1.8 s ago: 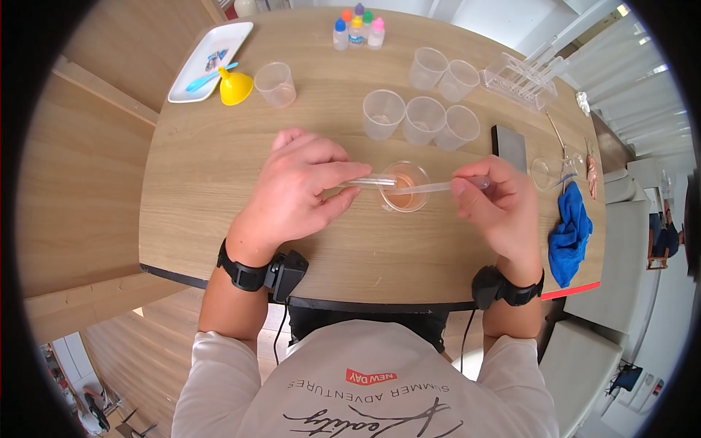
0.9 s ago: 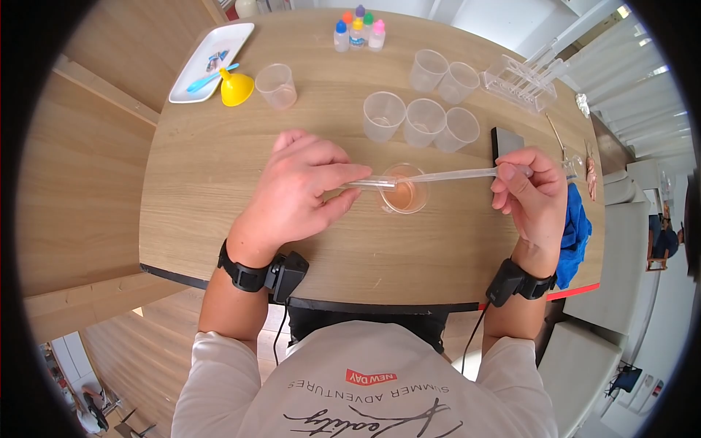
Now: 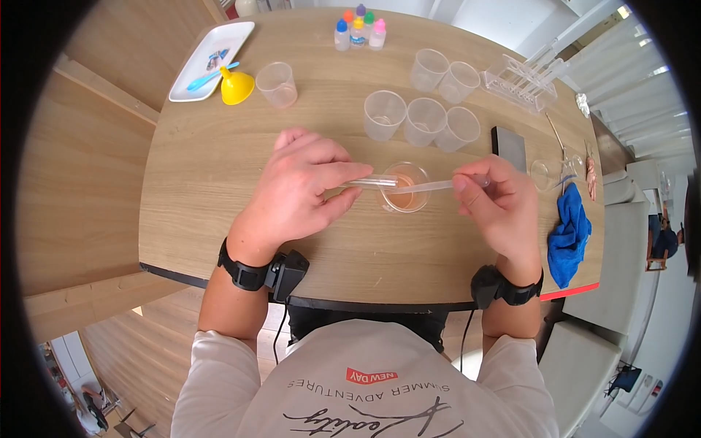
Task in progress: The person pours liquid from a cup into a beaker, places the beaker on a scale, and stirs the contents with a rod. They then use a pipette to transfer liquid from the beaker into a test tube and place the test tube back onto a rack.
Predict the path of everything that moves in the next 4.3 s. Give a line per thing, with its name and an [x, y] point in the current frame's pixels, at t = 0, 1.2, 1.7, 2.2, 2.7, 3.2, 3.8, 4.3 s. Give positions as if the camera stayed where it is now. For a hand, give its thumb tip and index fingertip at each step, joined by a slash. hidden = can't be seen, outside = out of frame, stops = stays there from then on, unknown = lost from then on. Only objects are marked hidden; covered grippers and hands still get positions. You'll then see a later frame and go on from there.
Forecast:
clear plastic pipette: [436, 185] [466, 184] [436, 187] [460, 173] [468, 171] [462, 173] [436, 186] [443, 181]
right hand: [457, 182]/[459, 179] [500, 174]/[502, 168] [455, 184]/[455, 183] [498, 160]/[495, 158] [514, 158]/[509, 153] [502, 163]/[499, 156] [454, 184]/[457, 184] [460, 175]/[461, 172]

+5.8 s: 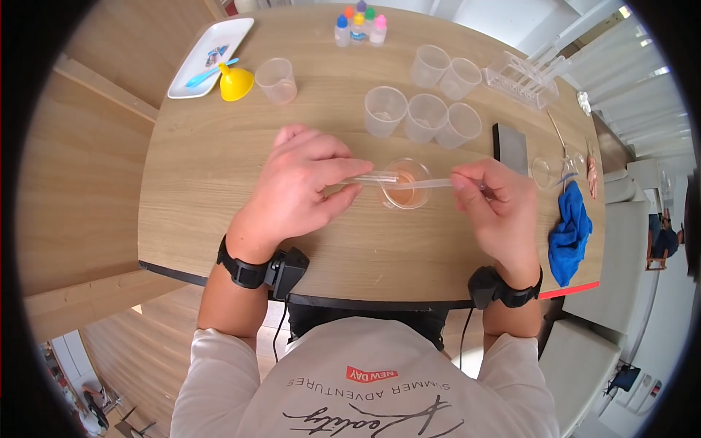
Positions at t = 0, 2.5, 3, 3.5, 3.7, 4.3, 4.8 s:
clear plastic pipette: [436, 183] [458, 173] [466, 167] [474, 177] [453, 182] [448, 178] [474, 166]
right hand: [456, 178]/[457, 179] [494, 157]/[491, 156] [512, 152]/[507, 151] [522, 160]/[521, 158] [478, 174]/[480, 172] [469, 168]/[469, 166] [519, 147]/[514, 148]

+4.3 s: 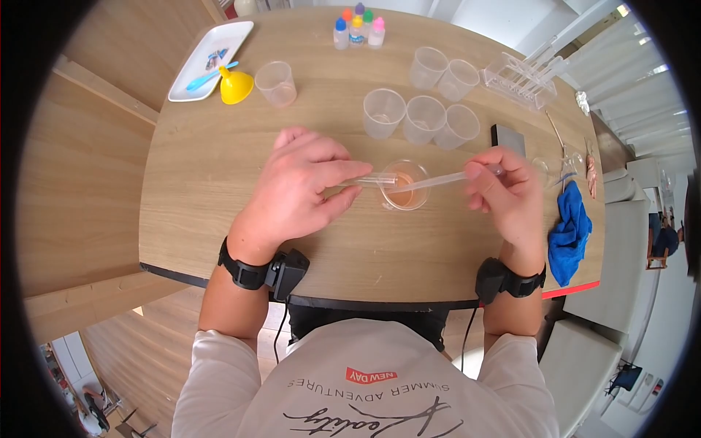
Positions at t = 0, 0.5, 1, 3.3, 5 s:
clear plastic pipette: [446, 178] [472, 166] [464, 168] [457, 180] [466, 168]
right hand: [467, 169]/[467, 167] [517, 148]/[511, 148] [507, 156]/[502, 153] [493, 165]/[493, 162] [508, 156]/[503, 152]

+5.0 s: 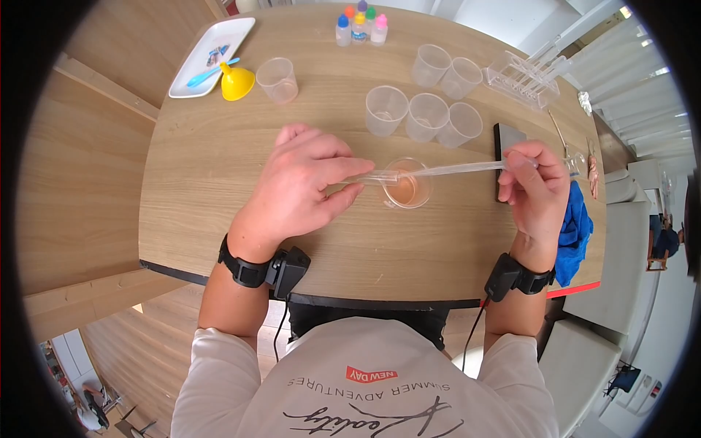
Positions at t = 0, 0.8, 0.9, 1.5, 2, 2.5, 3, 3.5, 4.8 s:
clear plastic pipette: [469, 166] [442, 181] [452, 177] [476, 167] [469, 166] [444, 180] [458, 173] [476, 162] [445, 179]
right hand: [511, 155]/[507, 151] [466, 173]/[466, 173] [481, 166]/[479, 165] [526, 152]/[518, 149] [516, 155]/[511, 149] [471, 175]/[469, 174] [499, 160]/[495, 157] [522, 148]/[514, 146] [468, 171]/[466, 170]

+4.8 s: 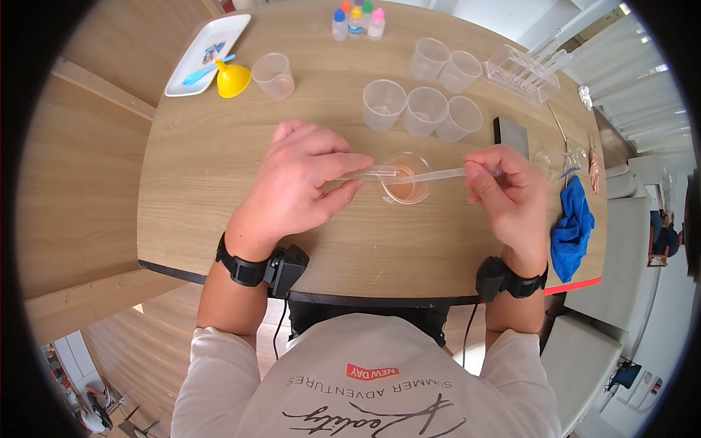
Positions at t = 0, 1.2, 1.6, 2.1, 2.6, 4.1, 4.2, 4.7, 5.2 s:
clear plastic pipette: [445, 174] [470, 159] [462, 160] [441, 175] [449, 171] [478, 166] [462, 173] [439, 175] [464, 161]
right hand: [468, 166]/[466, 165] [516, 143]/[509, 138] [501, 148]/[497, 143] [463, 171]/[464, 170] [473, 161]/[471, 157] [526, 155]/[524, 146] [499, 163]/[498, 157] [460, 170]/[458, 170] [506, 143]/[500, 142]

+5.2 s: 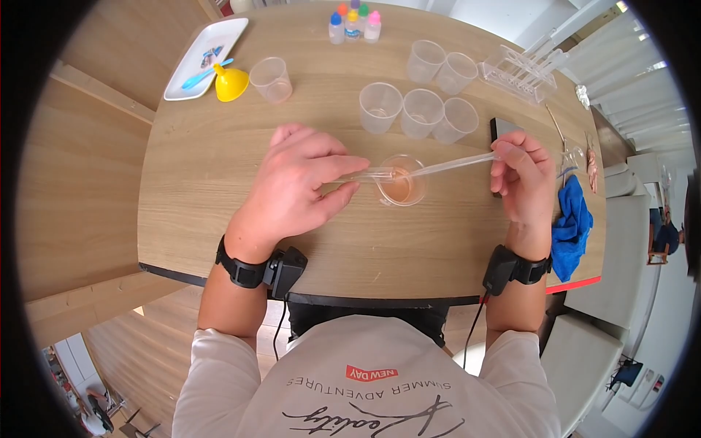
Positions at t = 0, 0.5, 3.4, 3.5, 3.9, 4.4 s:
clear plastic pipette: [460, 162] [463, 159] [438, 176] [436, 177] [451, 170] [468, 158]
right hand: [502, 144]/[496, 142] [509, 143]/[503, 140] [461, 171]/[460, 171] [459, 170]/[457, 172] [486, 151]/[482, 150] [515, 143]/[508, 137]

